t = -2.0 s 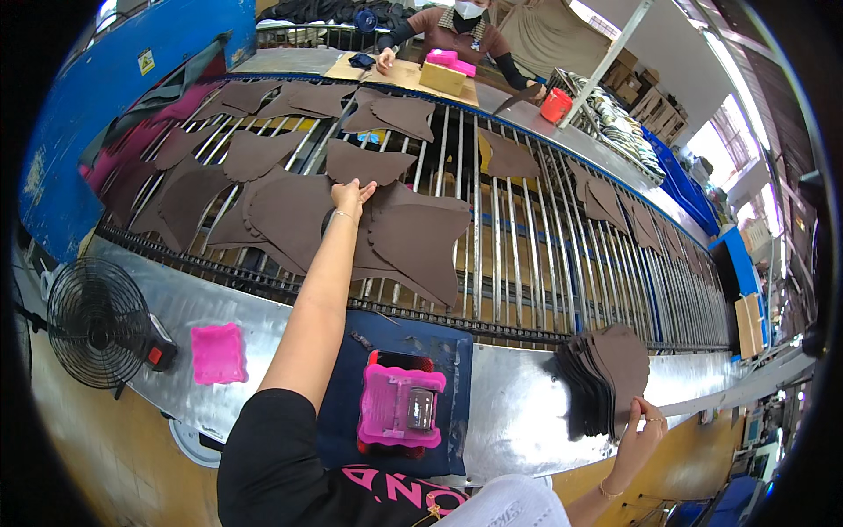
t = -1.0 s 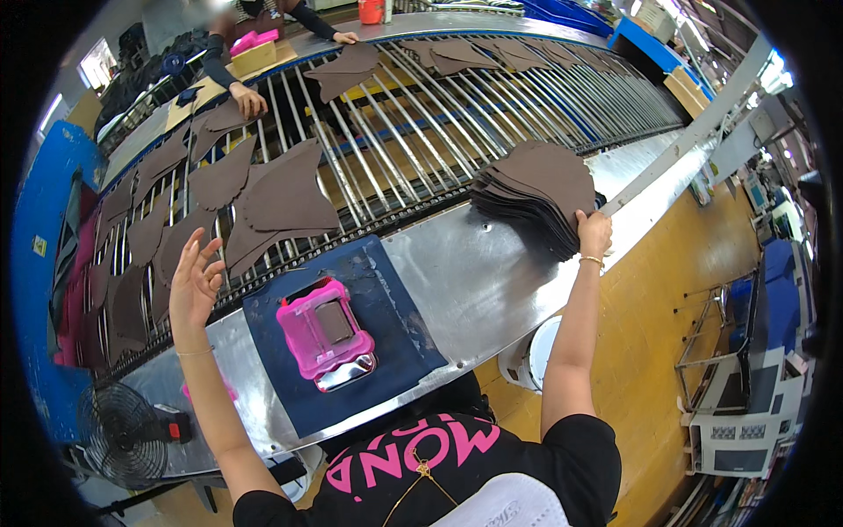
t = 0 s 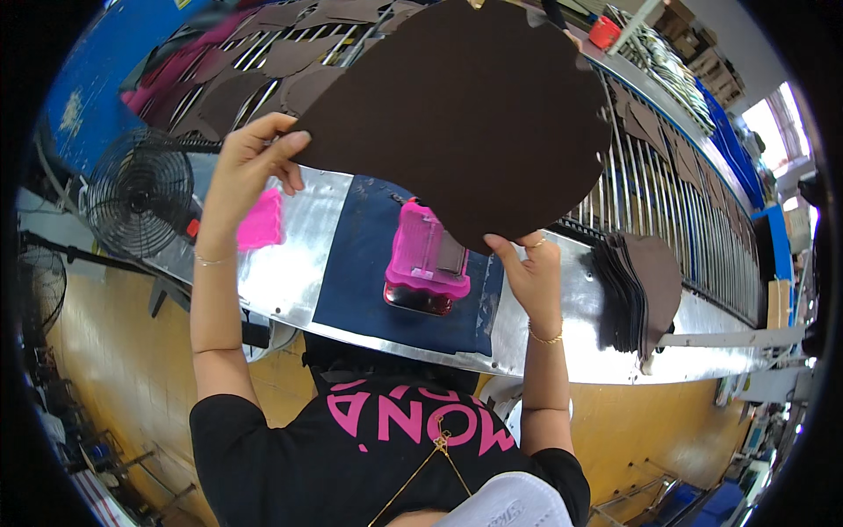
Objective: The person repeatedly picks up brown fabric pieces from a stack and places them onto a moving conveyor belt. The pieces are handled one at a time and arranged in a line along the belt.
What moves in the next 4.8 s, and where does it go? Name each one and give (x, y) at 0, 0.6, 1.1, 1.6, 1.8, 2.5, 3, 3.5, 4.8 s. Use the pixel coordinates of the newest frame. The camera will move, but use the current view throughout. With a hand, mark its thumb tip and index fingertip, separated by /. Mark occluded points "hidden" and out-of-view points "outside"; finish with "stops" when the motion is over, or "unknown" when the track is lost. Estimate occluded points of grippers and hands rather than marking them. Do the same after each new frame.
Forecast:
brown scalloped fabric piece: (468, 121) (481, 236) (624, 222) (546, 164) (537, 165) stops
brown scalloped fabric piece: (653, 279) (653, 279) (653, 279) (653, 279) (653, 279) (655, 279) (607, 153) (382, 150) (586, 159)
left hand: (305, 139)/(307, 140) (364, 213)/(364, 208) (495, 233)/(496, 213) (319, 179)/(319, 159) (285, 178)/(290, 165) (322, 184)/(326, 164) (411, 179)/(410, 144) (266, 169)/(264, 157) (409, 170)/(418, 133)
right hand: (488, 238)/(494, 229) (521, 289)/(520, 278) (649, 293)/(647, 304) (585, 190)/(589, 185) (599, 190)/(607, 186) (655, 329)/(660, 339) (642, 258)/(648, 253) (456, 238)/(459, 222) (612, 211)/(616, 217)

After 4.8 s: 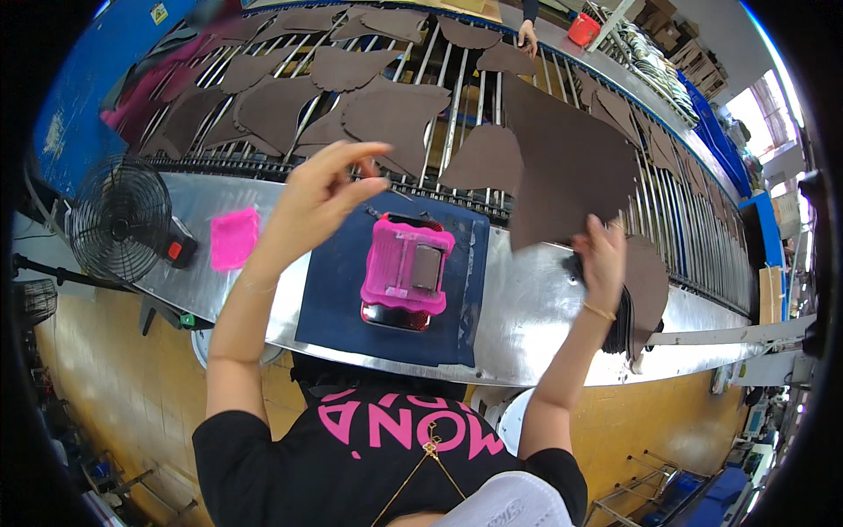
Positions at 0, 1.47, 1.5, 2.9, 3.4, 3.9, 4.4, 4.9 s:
brown scalloped fabric piece: (564, 165) (425, 155) stops
brown scalloped fabric piece: (645, 279) (642, 284) (641, 281) (515, 310) (592, 245) (499, 126) (472, 132) (461, 129)
left hand: (378, 189)/(386, 151) (300, 213)/(308, 212) (302, 215)/(310, 214) (404, 252)/(405, 242) (562, 172)/(571, 173) (480, 68)/(499, 32) (303, 174)/(296, 123) (331, 189)/(324, 140)
right hand: (594, 215)/(598, 220) (647, 327)/(656, 329) (649, 326)/(656, 323) (546, 328)/(541, 310) (632, 319)/(645, 298) (514, 162)/(512, 160) (503, 147)/(513, 155) (637, 326)/(645, 341)

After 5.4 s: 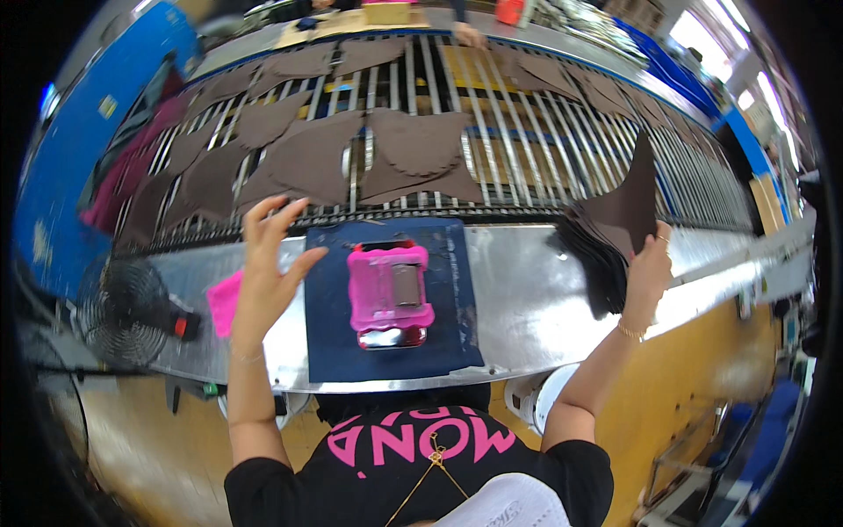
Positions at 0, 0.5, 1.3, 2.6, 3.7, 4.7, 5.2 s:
brown scalloped fabric piece: (628, 200) (304, 164) (486, 295) (349, 87) (321, 104) stops
brown scalloped fabric piece: hidden (627, 229) (627, 229) (627, 229) (630, 228) (334, 229) (522, 270)
left hand: (321, 253)/(303, 203) (239, 237)/(242, 232) (378, 270)/(377, 263) (339, 117)/(339, 110) (310, 146)/(312, 135) (224, 252)/(220, 241) (410, 267)/(411, 257)
right hand: (650, 240)/(655, 227) (431, 240)/(438, 220) (541, 305)/(534, 290) (650, 264)/(650, 261) (649, 271)/(655, 268) (423, 272)/(420, 267) (574, 301)/(576, 294)

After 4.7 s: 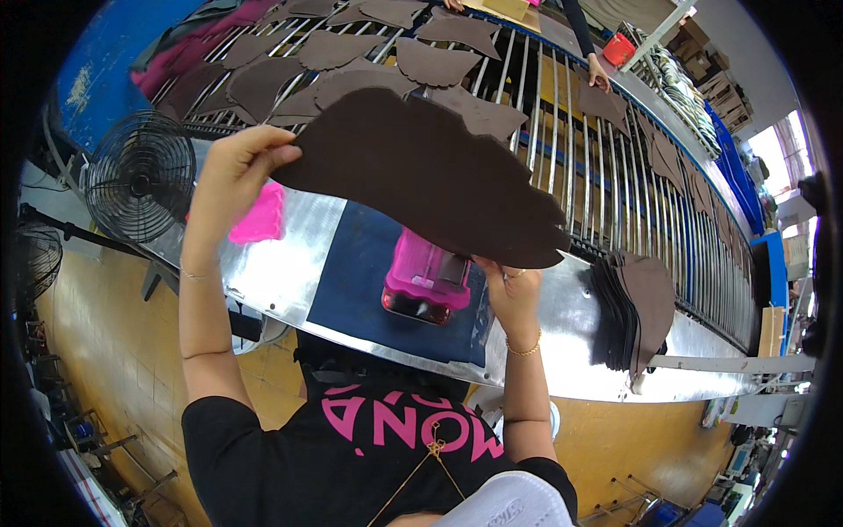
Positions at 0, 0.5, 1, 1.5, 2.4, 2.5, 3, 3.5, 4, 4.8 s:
brown scalloped fabric piece: (421, 178) (569, 294) (614, 249) (484, 138) (465, 127) stops
brown scalloped fabric piece: (651, 296) (651, 296) (649, 298) (648, 299) (670, 196) (626, 160) (429, 151) (499, 265) (623, 196) (563, 186)
left hand: (290, 152)/(289, 139) (469, 246)/(473, 238) (589, 181)/(583, 175) (445, 119)/(440, 112) (506, 161)/(501, 116) (509, 173)/(506, 136) (282, 144)/(280, 139) (404, 222)/(403, 217) (498, 198)/(504, 169) (329, 169)/(326, 138)
right hand: (476, 256)/(476, 250) (587, 340)/(591, 336) (688, 325)/(696, 316) (639, 349)/(649, 358) (672, 299)/(678, 283) (649, 291)/(657, 270) (457, 249)/(459, 241) (534, 313)/(535, 305) (647, 269)/(649, 258) (647, 230)/(656, 228)

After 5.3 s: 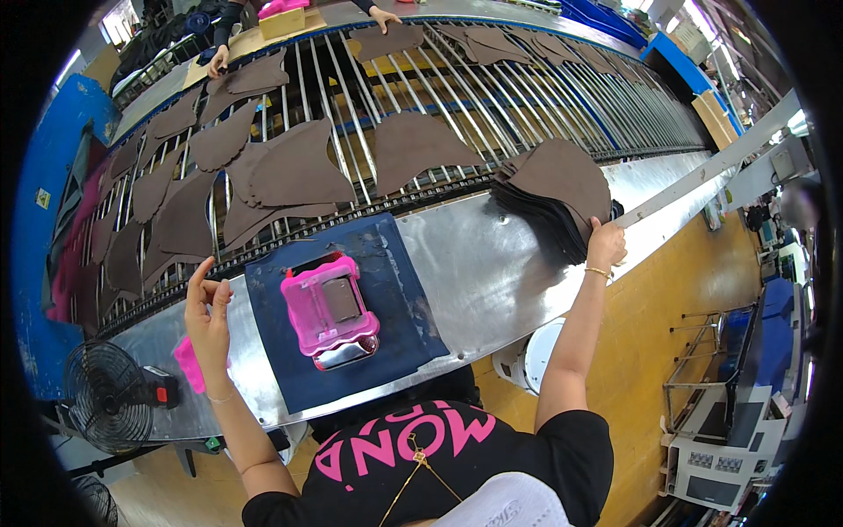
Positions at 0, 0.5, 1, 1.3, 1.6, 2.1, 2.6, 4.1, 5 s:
brown scalloped fabric piece: (566, 179) (413, 108) (239, 216) (282, 247) (411, 270) (473, 242) (380, 130) (361, 154) (361, 154)
left hand: (224, 283)/(212, 258) (278, 260)/(246, 218) (156, 307)/(152, 296) (207, 320)/(204, 310) (296, 297)/(293, 288) (380, 229)/(378, 203) (209, 278)/(175, 244) (258, 284)/(223, 241) (268, 298)/(232, 250)
right hand: (598, 220)/(609, 229) (555, 172)/(556, 146) (341, 285)/(338, 271) (385, 282)/(383, 278) (471, 293)/(472, 282) (579, 236)/(584, 231) (418, 144)/(420, 137) (593, 211)/(609, 222) (596, 207)/(602, 204)

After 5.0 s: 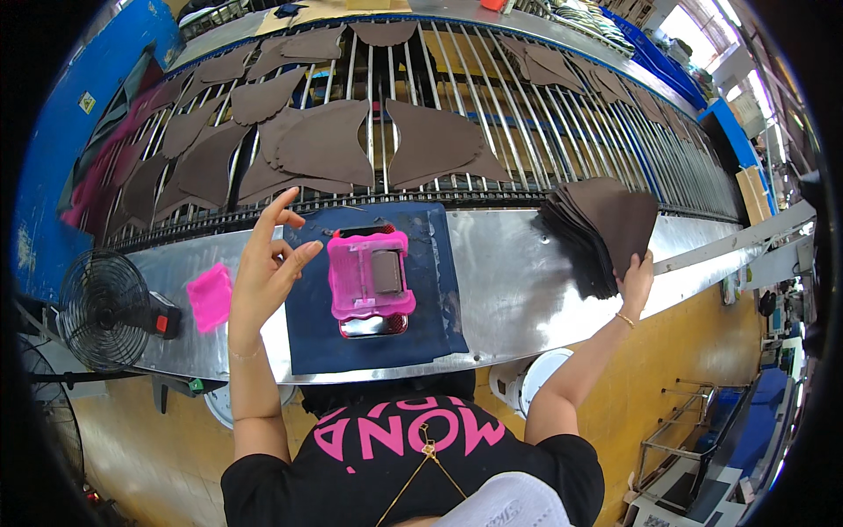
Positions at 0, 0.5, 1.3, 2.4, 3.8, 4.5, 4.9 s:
brown scalloped fabric piece: (619, 220) (376, 131) (384, 268) (436, 117) (411, 125) stops
brown scalloped fabric piece: hidden (608, 220) (608, 220) (608, 220) (610, 187) (307, 180) (371, 213)
left hand: (319, 248)/(295, 191) (278, 223)/(283, 206) (295, 263)/(291, 257) (356, 62)/(346, 6) (325, 211)/(311, 160) (199, 236)/(198, 229) (251, 252)/(254, 244)
right hand: (635, 254)/(641, 252) (498, 206)/(509, 187) (477, 274)/(459, 261) (455, 160)/(468, 146) (628, 232)/(628, 214) (389, 252)/(389, 237) (442, 263)/(437, 259)

